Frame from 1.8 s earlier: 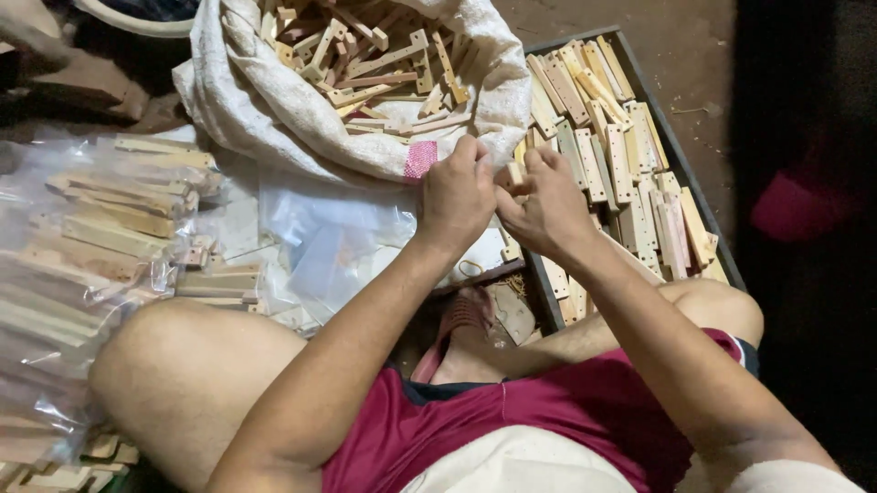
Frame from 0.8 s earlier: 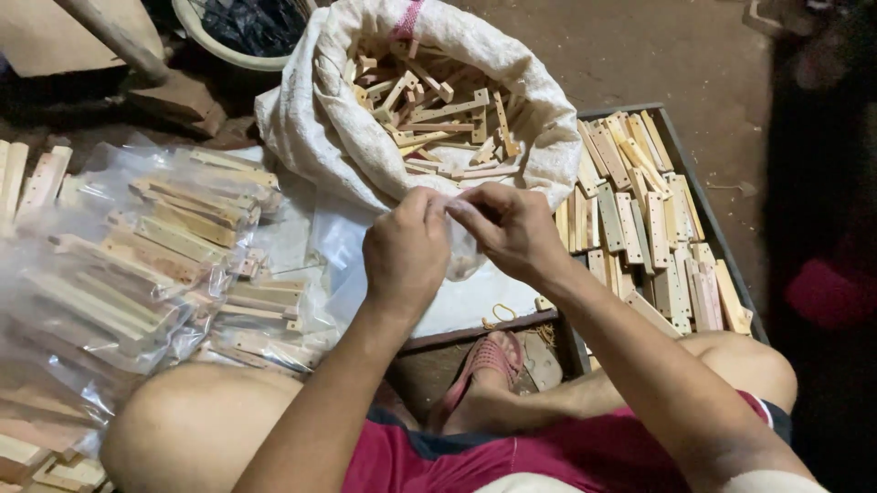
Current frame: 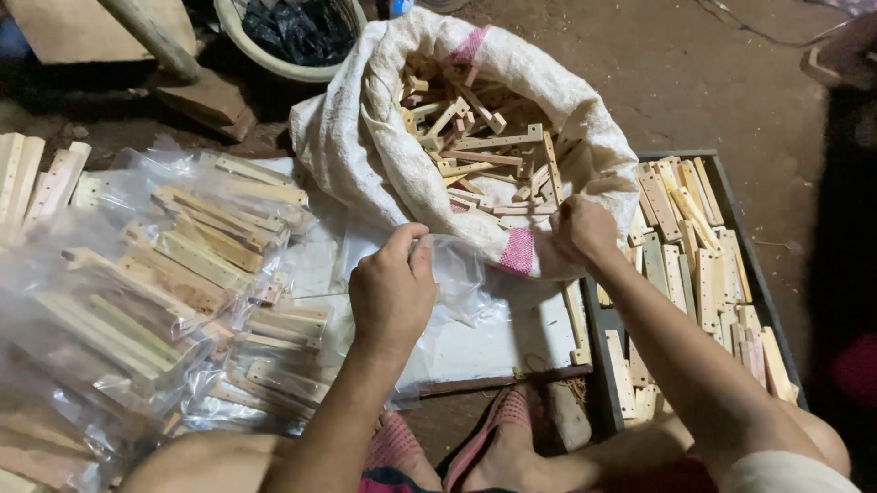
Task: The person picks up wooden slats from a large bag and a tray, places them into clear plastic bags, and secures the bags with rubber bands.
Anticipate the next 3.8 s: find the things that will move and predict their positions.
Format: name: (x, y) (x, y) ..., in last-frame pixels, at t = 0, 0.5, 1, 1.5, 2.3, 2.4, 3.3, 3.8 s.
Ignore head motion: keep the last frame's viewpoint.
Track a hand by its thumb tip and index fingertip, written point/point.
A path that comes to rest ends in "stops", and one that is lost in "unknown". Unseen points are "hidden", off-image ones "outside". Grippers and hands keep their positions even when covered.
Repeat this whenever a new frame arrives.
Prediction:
clear plastic bag: (455, 274) (449, 282) (450, 314) (461, 264) (467, 253) (466, 258) (487, 258) (485, 273)
orange-tan L-shaped wooden slat: (552, 168) (595, 233) (522, 259) (453, 283) (462, 266) (464, 272) (479, 287) hidden
pale L-shaped wooden slat: hidden hidden (527, 213) (530, 187) (531, 201) (581, 207) (490, 247) hidden
left hand: (423, 245)/(426, 235) (427, 250)/(428, 243) (433, 249)/(439, 250) (427, 246)/(433, 244) (449, 231)/(451, 231) (447, 232)/(446, 235) (460, 239)/(464, 241) (447, 259)/(453, 260)
right hand: (565, 213)/(557, 213) (723, 235)/(713, 260) (455, 256)/(467, 262) (539, 183)/(543, 187) (591, 223)/(589, 219) (657, 211)/(656, 208) (476, 295)/(515, 222) (500, 242)/(500, 230)

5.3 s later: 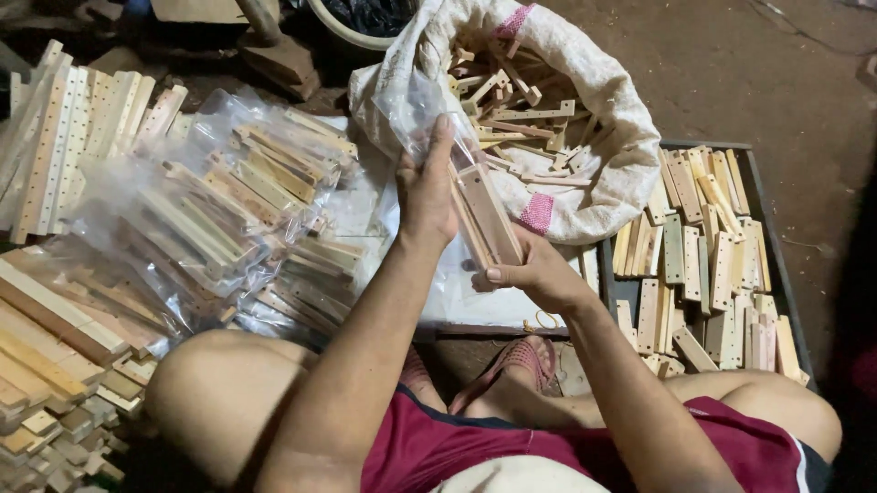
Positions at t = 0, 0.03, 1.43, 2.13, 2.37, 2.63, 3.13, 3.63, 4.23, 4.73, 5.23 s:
clear plastic bag: (459, 185) (458, 185) (506, 206) (492, 250) (492, 239) (482, 203) (452, 191) (240, 149) (241, 148) (258, 159) (258, 159)
orange-tan L-shaped wooden slat: (473, 212) (472, 213) (521, 234) (500, 258) (501, 251) (484, 231) (456, 209) (226, 155) hidden hidden hidden
pale L-shaped wooden slat: (463, 223) (462, 224) (501, 244) (483, 270) (482, 264) (470, 236) (441, 218) (211, 169) hidden hidden hidden
flat tan wooden slat: (489, 215) (488, 215) (550, 250) (523, 277) (527, 270) (512, 253) (480, 230) (264, 155) hidden hidden hidden
left hand: (451, 119)/(447, 118) (444, 117)/(442, 119) (448, 100)/(441, 112) (459, 140)/(460, 139) (453, 171)/(459, 172) (506, 232)/(497, 223) (483, 227)/(470, 206) (267, 155)/(253, 168) (271, 145)/(256, 133) (408, 223)/(407, 216) (446, 241)/(426, 202)
right hand: (477, 275)/(477, 249) (476, 275)/(476, 245) (523, 309)/(526, 285) (508, 336)/(504, 308) (505, 326)/(505, 302) (534, 266)/(513, 286) (468, 288)/(475, 273) (276, 171)/(303, 174) (342, 181)/(341, 168) (437, 251)/(436, 251) (449, 218)/(452, 219)

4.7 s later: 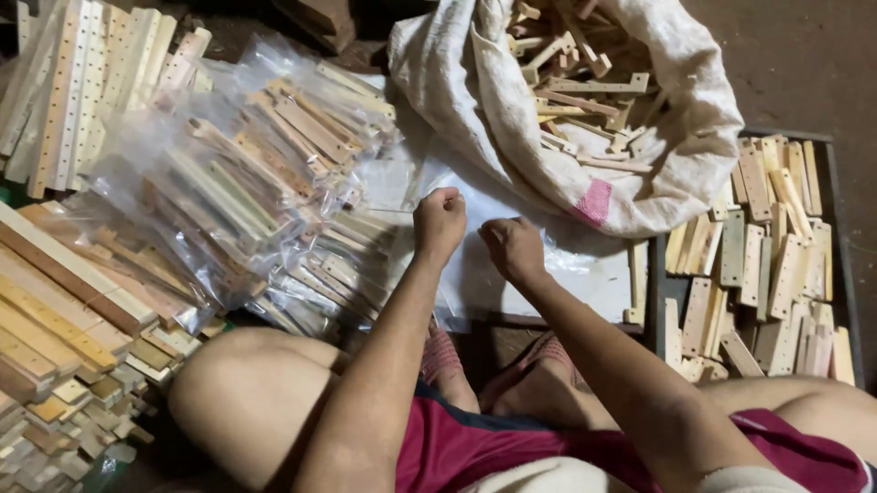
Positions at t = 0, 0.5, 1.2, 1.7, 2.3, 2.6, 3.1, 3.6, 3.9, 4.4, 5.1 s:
clear plastic bag: (469, 226) (483, 224) (562, 191) (569, 185) (597, 211) (620, 230) (619, 214) (610, 223) (646, 229) (715, 252) (699, 243)
flat grey-green wooden slat: (732, 246) (732, 246) (732, 246) (732, 246) (732, 246) (732, 246) (732, 246) (732, 246) (731, 244) (731, 241) (798, 247)
left hand: (460, 201)/(457, 193) (502, 224)/(481, 180) (535, 115)/(539, 125) (500, 151)/(494, 163) (585, 182)/(589, 160) (663, 205)/(628, 184) (621, 225)/(612, 188) (612, 204)/(598, 207) (640, 200)/(624, 204) (727, 231)/(717, 232) (699, 200)/(697, 202)
right hand: (485, 233)/(483, 232) (506, 199)/(507, 201) (583, 212)/(584, 203) (643, 176)/(628, 202) (642, 157)/(647, 208) (650, 147)/(639, 208) (632, 195)/(648, 201) (620, 214)/(631, 200) (741, 186)/(735, 191) (725, 279)/(739, 281) outside

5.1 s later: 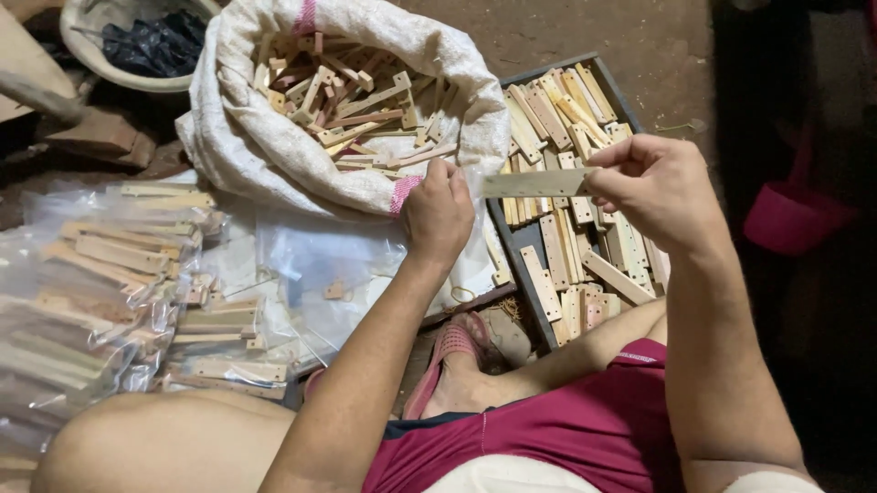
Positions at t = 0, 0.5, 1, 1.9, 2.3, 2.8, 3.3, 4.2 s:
clear plastic bag: (473, 212) (453, 215) (460, 218) (496, 220) (504, 213) (493, 213) (482, 214) (430, 236)
flat grey-green wooden slat: (537, 183) (497, 175) (466, 194) (500, 224) (509, 208) (491, 217) hidden hidden
flat pale wooden slat: (592, 216) (592, 216) (592, 216) (592, 216) (592, 216) (589, 185) (589, 170) hidden
left hand: (454, 176)/(454, 179) (428, 180)/(431, 180) (447, 179)/(445, 179) (478, 198)/(475, 196) (490, 193)/(487, 192) (475, 191)/(474, 189) (466, 193)/(464, 191) (427, 221)/(425, 218)
right hand: (592, 179)/(589, 170) (560, 162)/(559, 153) (496, 181)/(495, 166) (593, 215)/(616, 206) (596, 225)/(599, 222) (592, 219)/(599, 198) (613, 188)/(626, 188) (449, 249)/(460, 255)

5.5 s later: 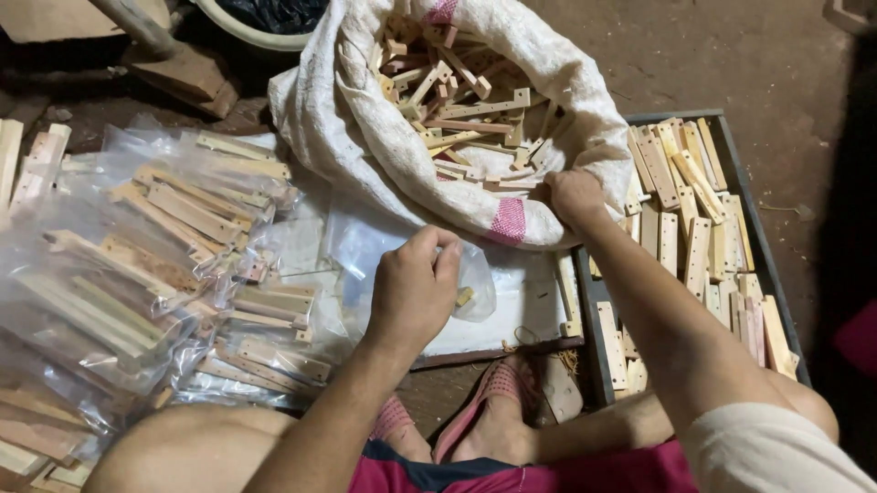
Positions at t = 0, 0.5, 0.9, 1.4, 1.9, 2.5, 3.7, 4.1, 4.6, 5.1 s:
clear plastic bag: (469, 281) (479, 278) (506, 289) (503, 294) (509, 271) (487, 279) (475, 273) (493, 275) (508, 286) (502, 267)
long brownish L-shaped wooden slat: (528, 185) (624, 148) (526, 310) (521, 288) (516, 271) hidden hidden hidden hidden hidden
long pale L-shaped wooden slat: hidden hidden hidden hidden hidden hidden (549, 144) (591, 235) (536, 289) (503, 286)
left hand: (450, 250)/(459, 251) (462, 241)/(468, 241) (496, 258)/(496, 262) (496, 261)/(502, 257) (495, 266)/(499, 257) (470, 264)/(475, 257) (459, 251)/(462, 250) (473, 254)/(476, 254) (498, 258)/(496, 265) (483, 243)/(488, 243)
right hand: (555, 186)/(548, 189) (613, 192)/(580, 161) (569, 318)/(596, 336) (511, 287)/(501, 279) (527, 245)/(529, 240) (498, 259)/(495, 256) (555, 149)/(551, 161) (674, 261)/(650, 257) (565, 278)/(556, 282) (499, 251)/(521, 221)

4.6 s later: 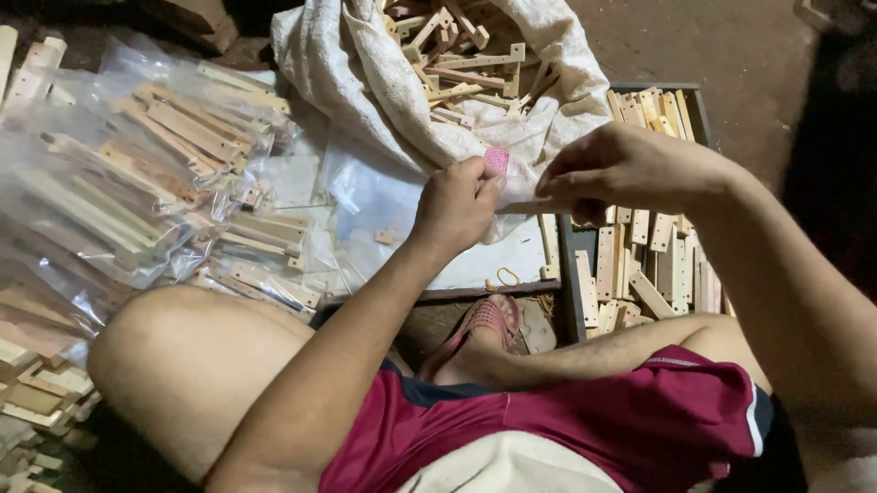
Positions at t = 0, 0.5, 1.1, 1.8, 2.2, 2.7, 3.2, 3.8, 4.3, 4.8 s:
clear plastic bag: (504, 212) (499, 198) (496, 170) (499, 137) (502, 165) (504, 152) (465, 151) (480, 170) (470, 177) (468, 177)
long brownish L-shaped wooden slat: hidden hidden (474, 190) (486, 140) (489, 171) (470, 171) (454, 170) (471, 211) (458, 210) (454, 219)
long pale L-shaped wooden slat: (532, 207) (501, 201) (464, 195) (470, 129) (475, 167) (456, 169) (440, 170) (460, 212) (449, 210) (436, 220)
left hand: (496, 184)/(494, 192) (484, 169)/(488, 172) (499, 136)/(447, 106) (494, 196)/(484, 174) (495, 205)/(490, 184) (470, 192)/(474, 173) (469, 195)/(454, 187) (465, 119)/(435, 81) (442, 130)/(438, 124) (467, 123)/(467, 120)
right hand: (559, 193)/(550, 202) (497, 183)/(518, 160) (494, 184)/(487, 187) (495, 160)/(493, 143) (536, 102)/(545, 94) (573, 135)/(563, 100) (598, 84)/(644, 35) (460, 258)/(473, 258) (467, 250)/(472, 248) (455, 245)/(455, 215)

